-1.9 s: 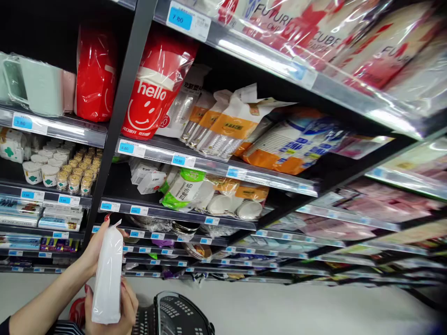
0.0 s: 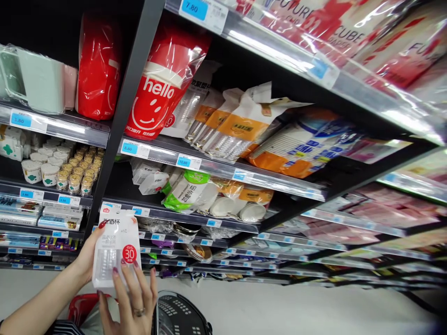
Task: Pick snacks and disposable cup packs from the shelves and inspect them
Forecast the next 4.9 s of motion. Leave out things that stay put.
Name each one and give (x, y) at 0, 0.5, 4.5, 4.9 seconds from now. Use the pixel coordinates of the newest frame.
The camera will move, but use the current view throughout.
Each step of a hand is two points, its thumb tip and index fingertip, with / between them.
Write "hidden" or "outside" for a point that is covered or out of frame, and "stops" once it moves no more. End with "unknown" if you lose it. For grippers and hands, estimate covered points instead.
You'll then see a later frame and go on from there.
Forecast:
white pack of clear disposable cups: (117, 249) (117, 252) (130, 275) (126, 275)
left hand: (108, 225)/(126, 229) (109, 226)/(129, 233) (111, 250)/(155, 272) (109, 245)/(152, 272)
right hand: (113, 290)/(115, 273) (140, 281)/(133, 269) (130, 310)/(150, 289) (126, 311)/(149, 288)

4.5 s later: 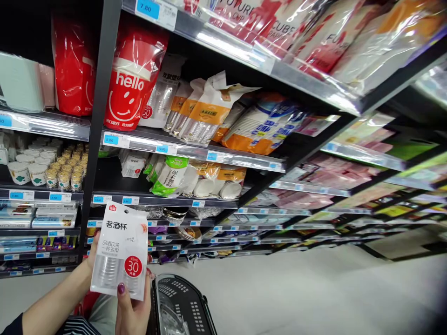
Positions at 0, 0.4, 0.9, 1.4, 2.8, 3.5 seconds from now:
white pack of clear disposable cups: (121, 251) (117, 251) (115, 250) (114, 241) (125, 252) (126, 256)
left hand: (101, 231)/(141, 244) (99, 226)/(138, 243) (94, 231)/(137, 241) (98, 227)/(126, 228) (117, 229)/(127, 229) (101, 228)/(138, 233)
right hand: (123, 280)/(141, 263) (118, 280)/(141, 263) (118, 279)/(136, 262) (123, 283)/(138, 255) (114, 289)/(136, 266) (162, 293)/(143, 260)

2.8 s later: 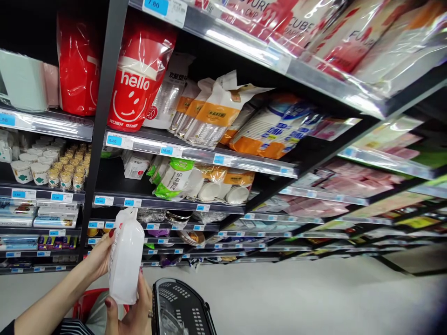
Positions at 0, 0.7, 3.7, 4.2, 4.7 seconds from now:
white pack of clear disposable cups: (126, 257) (126, 261) (117, 270) (116, 278) (119, 265)
left hand: (117, 232)/(128, 232) (101, 231)/(139, 238) unknown
right hand: (113, 296)/(136, 272) (163, 302)/(144, 266) (137, 217)/(134, 227) (135, 241)/(135, 253) (146, 231)/(145, 240)

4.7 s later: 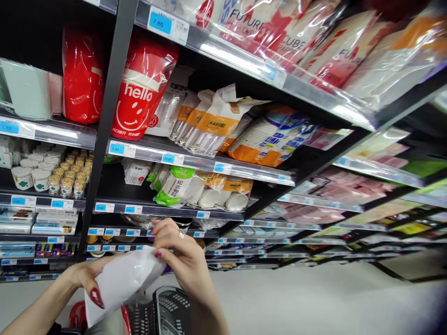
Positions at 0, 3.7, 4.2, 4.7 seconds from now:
white pack of clear disposable cups: (135, 174) (139, 173) (142, 174) (138, 247)

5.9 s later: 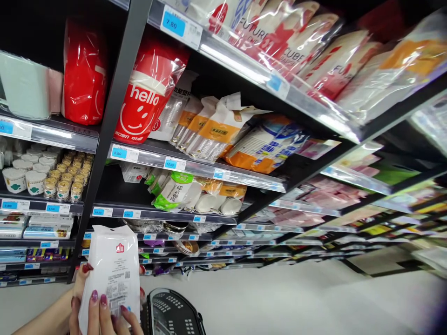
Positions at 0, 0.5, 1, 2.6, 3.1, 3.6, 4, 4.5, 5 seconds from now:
white pack of clear disposable cups: hidden hidden (111, 267) (76, 287) (78, 269) (96, 262) (96, 266) (97, 269) (109, 270)

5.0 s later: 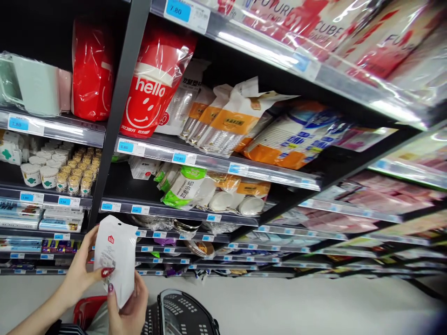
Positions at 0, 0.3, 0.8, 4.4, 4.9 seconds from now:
white pack of clear disposable cups: (116, 259) (102, 258) (110, 262) hidden hidden
white pack of clear disposable cups: (143, 168) (143, 168) (143, 168) (146, 169) (112, 246)
left hand: (109, 264)/(101, 226) (97, 266)/(113, 245) (85, 265)/(102, 236) unknown
right hand: (116, 283)/(133, 272) (97, 289)/(102, 283) (109, 285)/(124, 273) (140, 172)/(154, 172) (107, 262)/(133, 238)

